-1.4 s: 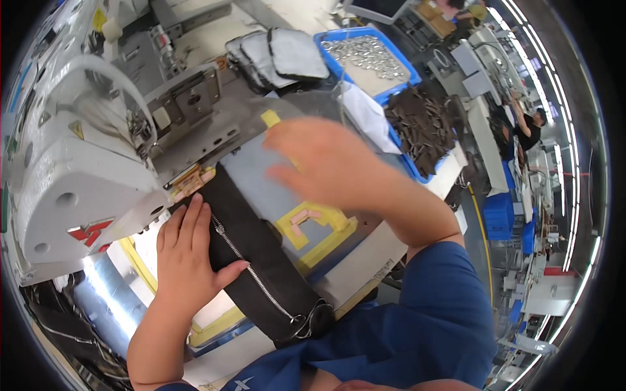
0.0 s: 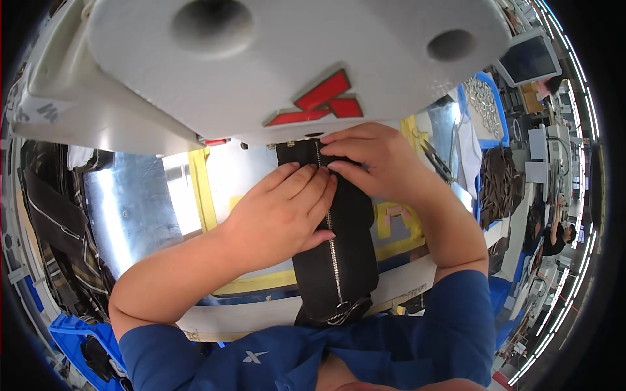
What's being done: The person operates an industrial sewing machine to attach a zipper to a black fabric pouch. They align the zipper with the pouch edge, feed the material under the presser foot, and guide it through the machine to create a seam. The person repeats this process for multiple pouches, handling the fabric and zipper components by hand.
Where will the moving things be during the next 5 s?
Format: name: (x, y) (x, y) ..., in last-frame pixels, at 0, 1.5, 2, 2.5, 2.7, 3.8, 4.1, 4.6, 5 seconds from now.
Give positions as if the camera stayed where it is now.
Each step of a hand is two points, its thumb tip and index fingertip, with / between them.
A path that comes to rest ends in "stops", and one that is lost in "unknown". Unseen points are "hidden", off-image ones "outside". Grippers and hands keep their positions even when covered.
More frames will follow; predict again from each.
black zippered pouch panel: (333, 235) (333, 236) (333, 235) (332, 235) (332, 235) (315, 238) stops
left hand: (326, 233)/(332, 181) (313, 211)/(313, 160) (311, 206)/(309, 159) (312, 203)/(312, 162) (312, 203)/(314, 161) (298, 204)/(290, 151) (302, 210)/(290, 153) (306, 215)/(289, 155) (303, 216)/(285, 153)
right hand: (336, 167)/(327, 152) (334, 172)/(326, 152) (334, 169)/(327, 154) (332, 169)/(323, 152) (333, 170)/(326, 154) (313, 173)/(309, 158) (312, 173)/(309, 156) (312, 173)/(304, 153) (313, 178)/(302, 154)

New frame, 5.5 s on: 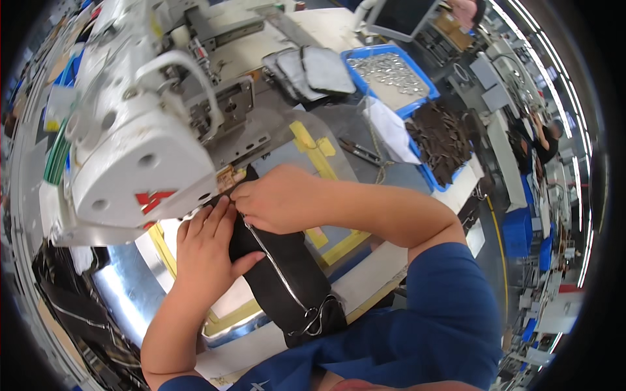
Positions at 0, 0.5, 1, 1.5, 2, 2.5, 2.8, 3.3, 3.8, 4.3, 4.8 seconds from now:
black zippered pouch panel: (279, 262) (279, 253) (282, 254) (284, 258) (283, 257) (283, 255) (282, 255) (282, 254) (281, 254) (281, 254) (266, 261)
left hand: (254, 258)/(227, 209) (263, 253)/(238, 207) (270, 256)/(254, 218) (273, 255)/(253, 213) (269, 257)/(245, 211) (270, 257)/(246, 206) (271, 255)/(245, 205) (269, 254)/(242, 205) (266, 251)/(244, 204) (261, 251)/(242, 206) (247, 245)/(220, 208)
right hand: (254, 221)/(245, 207) (378, 76)/(375, 73) (345, 90)/(338, 77) (259, 197)/(255, 192) (260, 202)/(249, 195) (247, 189)/(252, 185) (262, 201)/(250, 191) (267, 203)/(248, 190) (266, 201)/(249, 189) (262, 201)/(252, 192) (243, 205)/(238, 199)

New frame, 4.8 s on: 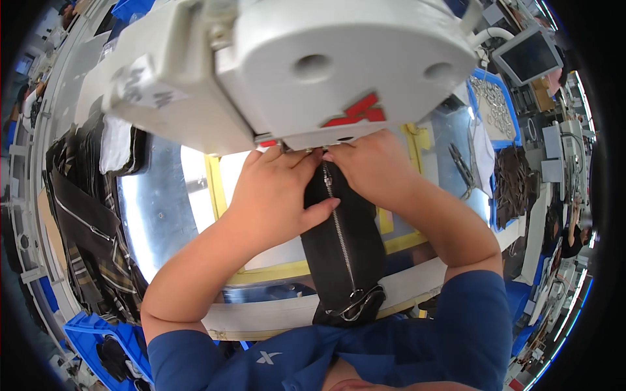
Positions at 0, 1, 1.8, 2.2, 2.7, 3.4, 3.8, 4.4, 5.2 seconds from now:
black zippered pouch panel: (340, 230) (341, 236) (336, 241) (334, 241) (334, 239) (330, 235) (333, 232) (338, 259) (333, 249)
gray-lined square fabric piece: (462, 84) (462, 84) (462, 84) (462, 84) (462, 84) (462, 84) (458, 70) (351, 210) (355, 223)
left hand: (330, 206)/(316, 156) (337, 226)/(315, 154) (340, 243)/(308, 154) (337, 234)/(310, 149) (335, 229)/(312, 145) (319, 229)/(305, 148) (331, 216)/(321, 169) (308, 189)/(299, 155) (307, 199)/(310, 185)
right hand: (339, 162)/(334, 154) (333, 186)/(335, 153) (327, 191)/(332, 149) (329, 192)/(331, 147) (328, 189)/(331, 147) (342, 226)/(347, 216) (446, 86)/(446, 84) (380, 161)/(385, 145) (344, 196)/(340, 186)

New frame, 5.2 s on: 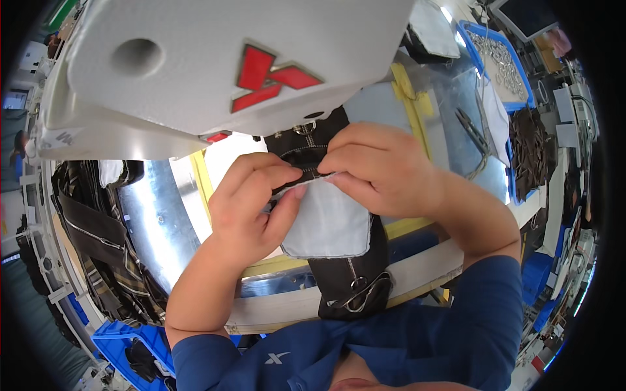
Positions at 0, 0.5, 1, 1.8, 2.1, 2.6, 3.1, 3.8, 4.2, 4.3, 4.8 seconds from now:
gray-lined square fabric piece: (327, 217) (329, 221) (325, 223) (329, 222) (323, 196) (316, 169) (308, 166) (316, 162) (319, 163) (319, 162) (319, 155)
left hand: (295, 187)/(293, 172) (299, 189)/(297, 178) (300, 189)/(300, 180) (296, 179)/(292, 180) (283, 143)/(269, 153) (273, 130)/(266, 111) (261, 127)/(257, 110) (270, 126)/(263, 106) (271, 138)/(259, 114) (272, 137)/(260, 115) (254, 139)/(259, 120)
right hand: (334, 178)/(326, 169) (334, 179)/(327, 173) (323, 184)/(322, 173) (320, 169)/(320, 165) (313, 137)/(316, 130) (311, 118)/(325, 112) (308, 111)/(322, 110) (325, 109)/(323, 105) (322, 109)/(326, 105) (319, 109)/(329, 107) (322, 110)/(332, 107)

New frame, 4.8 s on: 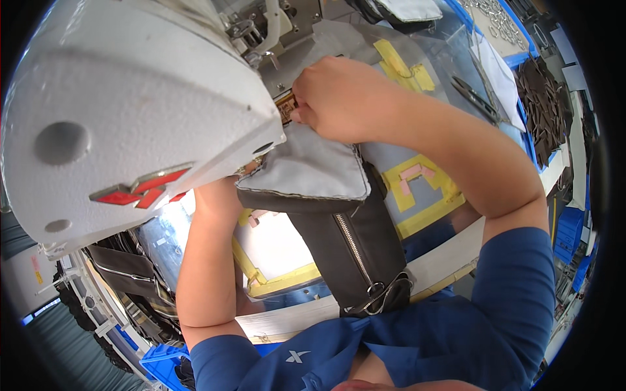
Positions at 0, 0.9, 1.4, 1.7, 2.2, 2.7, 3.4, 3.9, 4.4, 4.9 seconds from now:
black zippered pouch panel: (346, 234) (346, 234) (360, 245) (356, 238) (366, 235) (360, 240) (366, 236) (365, 235) (355, 236) (368, 239)
gray-lined square fabric piece: (307, 167) (311, 170) (330, 176) (317, 176) (310, 172) (308, 172) (308, 172) (321, 166) (332, 161) (348, 161)
left hand: (247, 159)/(248, 139) (269, 228)/(246, 192) (338, 236)/(314, 183) (328, 242)/(304, 189) (336, 228)/(308, 187) (328, 230)/(305, 189) (323, 233)/(311, 193) (332, 235)/(331, 197) (302, 228)/(317, 196) (301, 207)/(297, 192)
right hand: (304, 115)/(316, 109) (313, 112)/(327, 108) (309, 105)/(323, 100) (301, 112)/(299, 105) (309, 121)/(292, 107) (295, 124)/(285, 107) (300, 117)/(286, 100) (319, 103)/(313, 93) (322, 102)/(339, 97) (379, 143)/(347, 120)

